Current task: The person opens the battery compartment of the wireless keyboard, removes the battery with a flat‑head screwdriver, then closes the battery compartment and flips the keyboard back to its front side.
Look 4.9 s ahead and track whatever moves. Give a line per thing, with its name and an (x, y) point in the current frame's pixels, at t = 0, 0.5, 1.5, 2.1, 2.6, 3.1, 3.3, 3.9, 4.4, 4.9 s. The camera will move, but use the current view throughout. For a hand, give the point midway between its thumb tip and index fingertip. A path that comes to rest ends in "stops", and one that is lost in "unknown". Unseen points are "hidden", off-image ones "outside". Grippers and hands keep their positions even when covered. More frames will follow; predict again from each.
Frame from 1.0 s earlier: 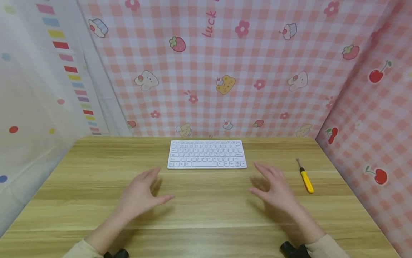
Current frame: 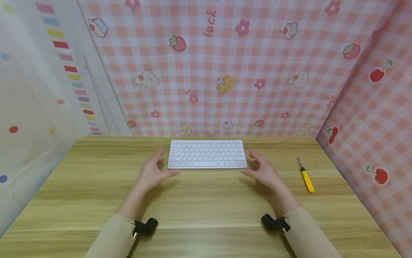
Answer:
white wireless keyboard: (207, 154) (207, 154) (207, 154) (207, 158) (206, 168) (205, 179) (205, 182) (204, 186) stops
left hand: (171, 159) (175, 157) (176, 157) (175, 162) (169, 170) (165, 180) (164, 183) (162, 187) (171, 179) (210, 181)
right hand: (243, 159) (238, 158) (239, 157) (239, 160) (241, 170) (244, 180) (245, 183) stops

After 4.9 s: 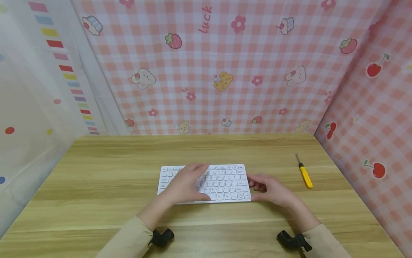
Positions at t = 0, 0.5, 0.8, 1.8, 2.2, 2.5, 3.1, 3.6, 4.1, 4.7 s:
white wireless keyboard: (203, 184) (203, 184) (203, 184) (204, 179) (209, 170) (211, 161) (211, 152) (217, 149) (218, 146) (218, 145)
left hand: (208, 178) (233, 181) (239, 182) (245, 174) (245, 154) (241, 142) (226, 123) (215, 116) (209, 114) (202, 111)
right hand: (245, 183) (248, 182) (254, 178) (266, 164) (256, 166) (252, 166) (247, 165) (238, 165) stops

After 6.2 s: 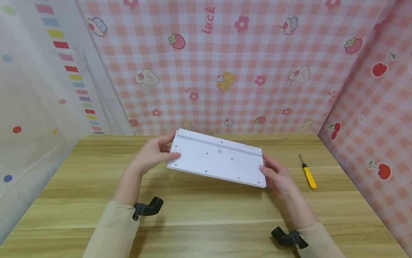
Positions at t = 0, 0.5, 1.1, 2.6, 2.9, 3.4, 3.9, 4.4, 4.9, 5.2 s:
white wireless keyboard: (218, 158) (215, 166) (211, 177) (209, 188) stops
small white battery cover: (250, 149) (246, 151) (240, 159) (237, 169) stops
left hand: (180, 142) (175, 155) (171, 170) (169, 181) (169, 182) (169, 181) (170, 178) (187, 163) (204, 161) (208, 163)
right hand: (257, 159) (256, 160) (250, 168) (248, 177) (248, 178) (247, 178) (246, 178) (246, 172) (237, 169) (234, 168)

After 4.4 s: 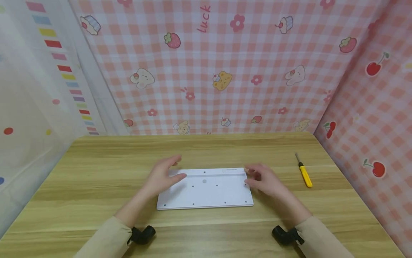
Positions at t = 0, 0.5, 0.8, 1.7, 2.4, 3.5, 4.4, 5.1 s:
small white battery cover: (232, 171) (232, 171) (232, 171) (231, 170) (232, 170) (251, 159) (256, 159) (256, 159)
left hand: (184, 163) (201, 161) (205, 163) (206, 170) (206, 170) unknown
right hand: (242, 171) (233, 168) (231, 168) (230, 169) (230, 168) (250, 156) (254, 156) (264, 153)

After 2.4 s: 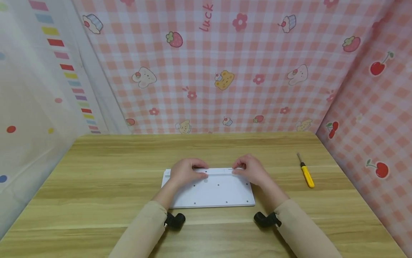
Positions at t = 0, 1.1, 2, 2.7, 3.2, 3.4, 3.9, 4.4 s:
small white battery cover: (233, 170) (253, 159) (258, 158) stops
right hand: (231, 168) (251, 156) (255, 155) (266, 153) (285, 157) (295, 156) (302, 163) (299, 168)

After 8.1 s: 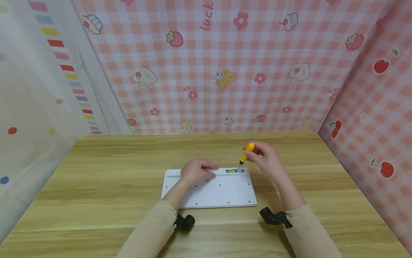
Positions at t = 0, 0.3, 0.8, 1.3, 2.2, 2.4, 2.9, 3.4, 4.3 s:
yellow-handled flat-head screwdriver: (246, 155) (247, 155) (251, 156) (257, 156) (259, 156) (259, 156) (251, 157) (256, 155) (264, 151)
right hand: (241, 150) (243, 149) (249, 150) (255, 149) (259, 149) (258, 149) (250, 151) (254, 149) (265, 148)

